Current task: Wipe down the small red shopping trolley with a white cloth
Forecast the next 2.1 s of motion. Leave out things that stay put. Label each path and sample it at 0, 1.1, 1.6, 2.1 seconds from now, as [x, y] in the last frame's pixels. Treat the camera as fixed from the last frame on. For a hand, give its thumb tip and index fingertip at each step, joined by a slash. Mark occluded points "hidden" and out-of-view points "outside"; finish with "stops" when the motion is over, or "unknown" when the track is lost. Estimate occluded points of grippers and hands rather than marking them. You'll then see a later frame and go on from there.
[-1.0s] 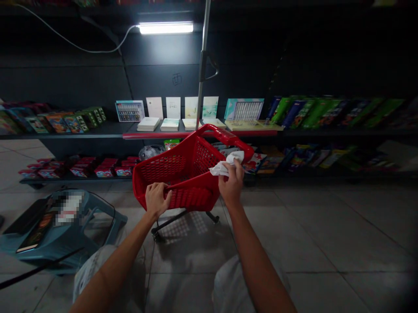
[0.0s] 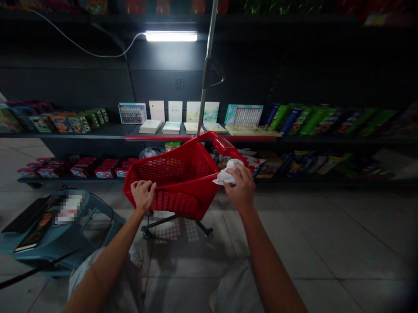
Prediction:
small red shopping trolley: [179, 181] [174, 178] [170, 178] [170, 174]
white cloth: [228, 173] [222, 172] [220, 168] [215, 148]
left hand: [156, 183]/[154, 189] [147, 178]/[147, 184] [172, 180]/[170, 185] [166, 179]/[163, 184]
right hand: [227, 178]/[226, 172] [227, 169]/[224, 169] [224, 168]/[217, 163] [219, 149]/[214, 143]

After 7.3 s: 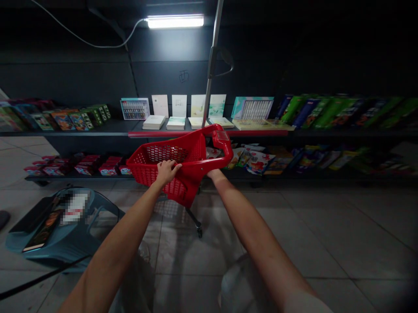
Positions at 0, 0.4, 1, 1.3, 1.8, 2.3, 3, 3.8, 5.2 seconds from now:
small red shopping trolley: [180, 164] [179, 164] [178, 166] [178, 167] [178, 170] [178, 173] [180, 176] [177, 175] [175, 183]
white cloth: hidden hidden [218, 146] [216, 149] [217, 146] [217, 144] [205, 147] [200, 148] [212, 158]
left hand: [179, 165]/[176, 168] [179, 165]/[176, 168] [180, 164]/[176, 170] [177, 165]/[173, 172] [176, 168]/[172, 175] [168, 172]/[164, 180] [191, 172]/[189, 169] [180, 185]/[178, 186] [190, 182]/[177, 185]

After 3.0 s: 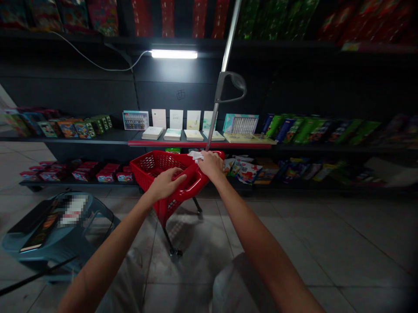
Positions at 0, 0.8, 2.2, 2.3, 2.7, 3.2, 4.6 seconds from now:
small red shopping trolley: [175, 180] [172, 180] [170, 186] [169, 188] [168, 191] [171, 189] [176, 194]
white cloth: [197, 156] [193, 157] [202, 166] [201, 166] [201, 173] [194, 179] [211, 199]
left hand: [183, 177]/[183, 174] [175, 189]/[173, 190] [182, 185]/[172, 187] [183, 186]/[171, 190] [171, 191]/[165, 193] [157, 188]/[157, 183] [149, 181]/[152, 177]
right hand: [200, 158]/[199, 156] [196, 159]/[197, 158] [207, 169]/[207, 169] [207, 169]/[207, 169] [207, 177]/[206, 175] [199, 185]/[199, 183] [215, 206]/[211, 202]

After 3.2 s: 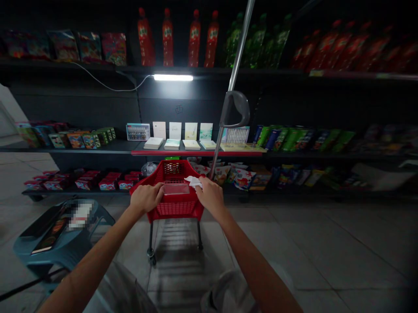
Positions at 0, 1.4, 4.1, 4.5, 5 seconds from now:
small red shopping trolley: [174, 190] [179, 194] [174, 184] [179, 183] [180, 183]
white cloth: [193, 182] [208, 198] [197, 162] [158, 171] [160, 176]
left hand: [163, 189]/[162, 186] [155, 184]/[158, 181] [144, 170]/[135, 163] [150, 171]/[149, 166] [155, 176]/[154, 176]
right hand: [198, 186]/[198, 185] [212, 203]/[208, 200] [202, 164]/[202, 157] [162, 167]/[161, 163] [161, 173]/[161, 170]

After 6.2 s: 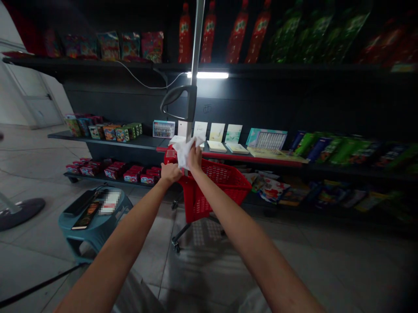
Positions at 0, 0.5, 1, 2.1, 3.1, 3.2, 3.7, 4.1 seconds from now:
white cloth: [184, 149] [184, 150] [186, 176] [197, 184] [202, 191] [201, 192] [202, 193] [209, 195]
left hand: [180, 170]/[178, 172] [180, 170]/[177, 172] [175, 169]/[174, 171] [174, 167]/[174, 170] [167, 170]/[168, 170] stops
right hand: [192, 141]/[187, 142] [192, 143]/[186, 143] [189, 175]/[187, 170] [199, 176]/[197, 177] [206, 186]/[207, 190] [206, 187]/[208, 190] [206, 189]/[208, 191] [211, 194]/[213, 194]

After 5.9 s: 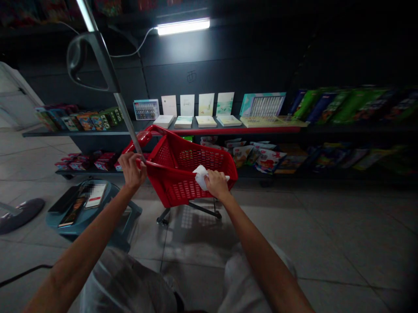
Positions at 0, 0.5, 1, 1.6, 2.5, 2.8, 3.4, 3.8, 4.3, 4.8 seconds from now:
small red shopping trolley: [184, 170] [181, 168] [180, 168] [184, 169] [183, 170] [185, 171] [184, 172] [182, 171] [177, 171] [172, 170]
white cloth: [201, 177] [197, 175] [210, 177] [189, 174] [200, 178] [185, 174] [189, 179] [206, 185] [205, 192] [194, 191]
left hand: [142, 163]/[142, 155] [184, 173]/[173, 172] [185, 174]/[174, 172] [182, 177]/[180, 175] [188, 178]/[179, 176] [182, 180]/[180, 177] [183, 181]/[178, 178] [182, 180]/[174, 177] [170, 169]/[167, 168] [178, 179]/[160, 164]
right hand: [206, 176]/[207, 175] [201, 175]/[202, 174] [212, 173]/[214, 174] [191, 175]/[194, 175] [204, 179]/[206, 179] [187, 178]/[187, 176] [195, 182]/[193, 177] [212, 186]/[209, 182] [211, 193]/[207, 189] [201, 196]/[199, 194]

